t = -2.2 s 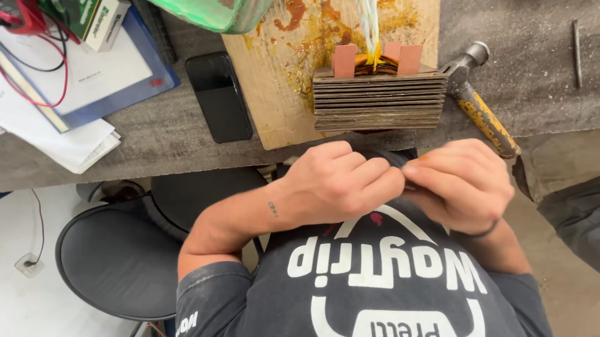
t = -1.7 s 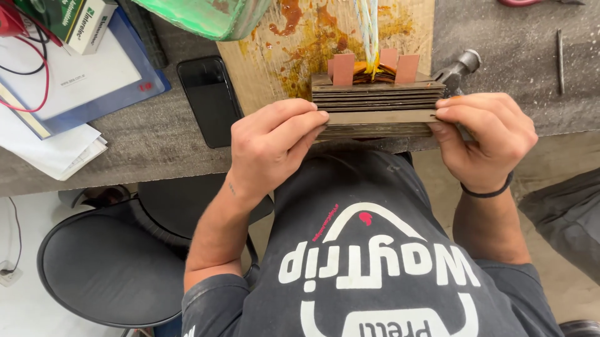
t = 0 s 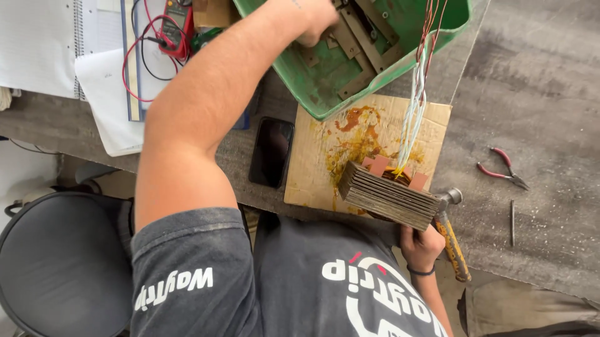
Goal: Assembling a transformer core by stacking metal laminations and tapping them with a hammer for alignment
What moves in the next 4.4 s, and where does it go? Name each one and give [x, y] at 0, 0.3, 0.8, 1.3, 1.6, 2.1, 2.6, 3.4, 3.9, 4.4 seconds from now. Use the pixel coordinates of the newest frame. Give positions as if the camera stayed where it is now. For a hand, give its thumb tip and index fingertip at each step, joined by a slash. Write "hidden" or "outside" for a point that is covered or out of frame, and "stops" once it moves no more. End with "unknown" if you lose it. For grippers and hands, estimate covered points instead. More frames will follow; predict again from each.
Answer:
flat metal lamination strip: hidden hidden hidden hidden [315, 24] [403, 229] [395, 198] [390, 210] [388, 206] hidden
left hand: [307, 34]/[320, 28] [326, 44]/[344, 23] [318, 39]/[334, 34] [338, 23]/[340, 32] [381, 99]/[397, 114] [378, 227]/[389, 222] [347, 191]/[358, 188] [345, 189]/[349, 189] [344, 186]/[348, 189] [353, 241]/[346, 187]
right hand: [410, 221]/[413, 235] [406, 223]/[411, 234] [406, 220]/[406, 220] [408, 219]/[407, 222] [421, 226]/[421, 222] [417, 227]/[416, 223] [426, 220]/[432, 216] [428, 222]/[432, 222] [422, 217]/[428, 218] [418, 214]/[443, 196]

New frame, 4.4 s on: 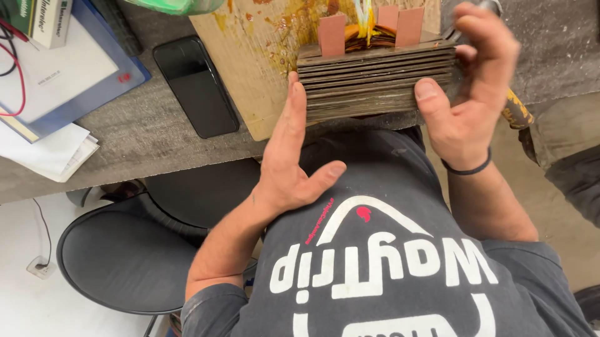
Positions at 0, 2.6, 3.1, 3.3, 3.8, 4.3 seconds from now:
flat metal lamination strip: hidden hidden hidden hidden [289, 95] [318, 77]
right hand: [426, 79]/[466, 22] [436, 72]/[431, 85] [456, 72]/[445, 74] [513, 97]/[512, 80] [441, 105]/[472, 72] [427, 110]/[452, 79]

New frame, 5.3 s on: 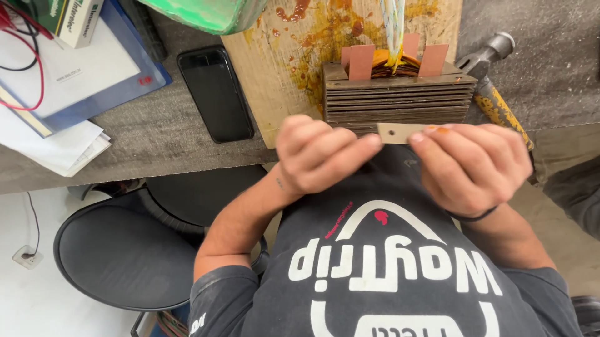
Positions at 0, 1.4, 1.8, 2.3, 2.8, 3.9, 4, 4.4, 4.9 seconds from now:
ball-peen hammer with yellow handle: [493, 101] [493, 101] [493, 101] [493, 101] [493, 101] [501, 98] [491, 100] [481, 89] [483, 91]
flat metal lamination strip: [405, 134] [350, 114] hidden hidden hidden hidden hidden hidden hidden
left hand: [360, 142]/[370, 136] [334, 134]/[334, 119] [335, 140]/[332, 118] [339, 147]/[330, 121] [343, 160]/[317, 114] [338, 184]/[320, 108] [321, 166]/[317, 116] outside outside
right hand: [429, 144]/[412, 137] [376, 119]/[360, 114] [356, 146]/[384, 99] [408, 143]/[431, 114] [468, 97]/[511, 65] [486, 110]/[496, 93] [475, 98]/[497, 76] [473, 89]/[486, 72] [475, 83]/[488, 72]

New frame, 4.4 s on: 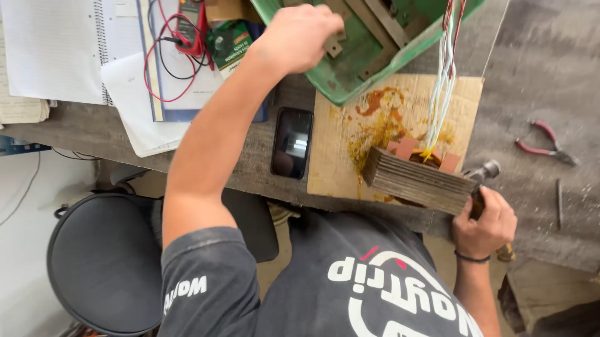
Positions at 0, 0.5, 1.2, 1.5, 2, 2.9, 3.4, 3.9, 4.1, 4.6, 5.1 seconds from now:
ball-peen hammer with yellow handle: [479, 201] [480, 204] [484, 173] stops
flat metal lamination strip: hidden hidden [430, 192] [424, 177] [424, 175] [417, 173] [396, 167] [401, 184] [400, 185] hidden hidden
left hand: [319, 55]/[339, 34] [329, 57]/[338, 33] [391, 191]/[395, 178] [378, 168]/[387, 162] [372, 168]/[383, 168] [374, 170]/[387, 167] [379, 175]/[380, 157] [384, 185]/[386, 139] [384, 186]/[388, 139] [386, 189]/[388, 140] [386, 189]/[391, 144]
right hand: [474, 197]/[483, 189] [475, 196]/[484, 190] [474, 205]/[470, 196] [456, 191]/[456, 187] [461, 192]/[458, 188] [455, 202]/[451, 192] [423, 183]/[417, 187] [434, 187]/[422, 193] [434, 190]/[421, 190] [423, 187]/[395, 162] [419, 180]/[394, 165]

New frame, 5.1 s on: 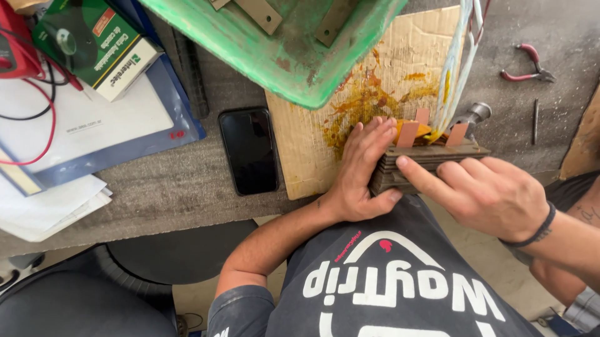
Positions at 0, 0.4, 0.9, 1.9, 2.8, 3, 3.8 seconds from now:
laminated transformer core with coil and wires: [428, 164] [428, 165] [427, 166] [429, 166] [429, 163] [429, 164] [412, 162]
left hand: [398, 190]/[391, 133] [396, 189]/[394, 134] [397, 188]/[395, 136] [399, 189]/[400, 137] stops
right hand: [439, 174]/[403, 161] [438, 176]/[403, 161] [459, 173]/[424, 160] [449, 168]/[412, 154] [436, 170]/[403, 151] [427, 172]/[419, 152] [447, 173]/[434, 169]

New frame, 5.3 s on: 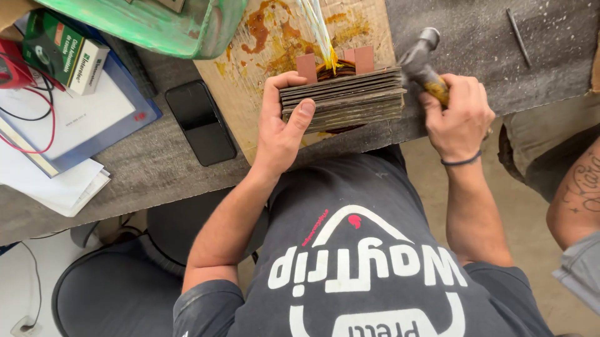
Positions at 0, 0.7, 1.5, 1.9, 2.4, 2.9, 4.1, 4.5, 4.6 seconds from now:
ball-peen hammer with yellow handle: [436, 88] [521, 141] [426, 124] [360, 98] [255, 104] [458, 96] [440, 132] [442, 75] [434, 56]
laminated transformer core with coil and wires: [342, 97] [335, 103] [339, 103] [338, 100] [323, 113] [339, 101] [342, 92] stops
left hand: [307, 102]/[301, 82] [306, 103]/[300, 86] [317, 134]/[292, 78] [322, 132]/[300, 73] [323, 130]/[312, 91] [262, 103]/[276, 48] [278, 90]/[287, 44] [277, 91]/[305, 64] [265, 95]/[308, 72]
right hand: [429, 90]/[443, 83] [511, 147]/[536, 101] [416, 129]/[413, 112] [341, 123]/[348, 90] [257, 106]/[296, 103] [463, 117]/[437, 108] [443, 138]/[423, 133] [433, 80]/[452, 62] [430, 63]/[444, 47]

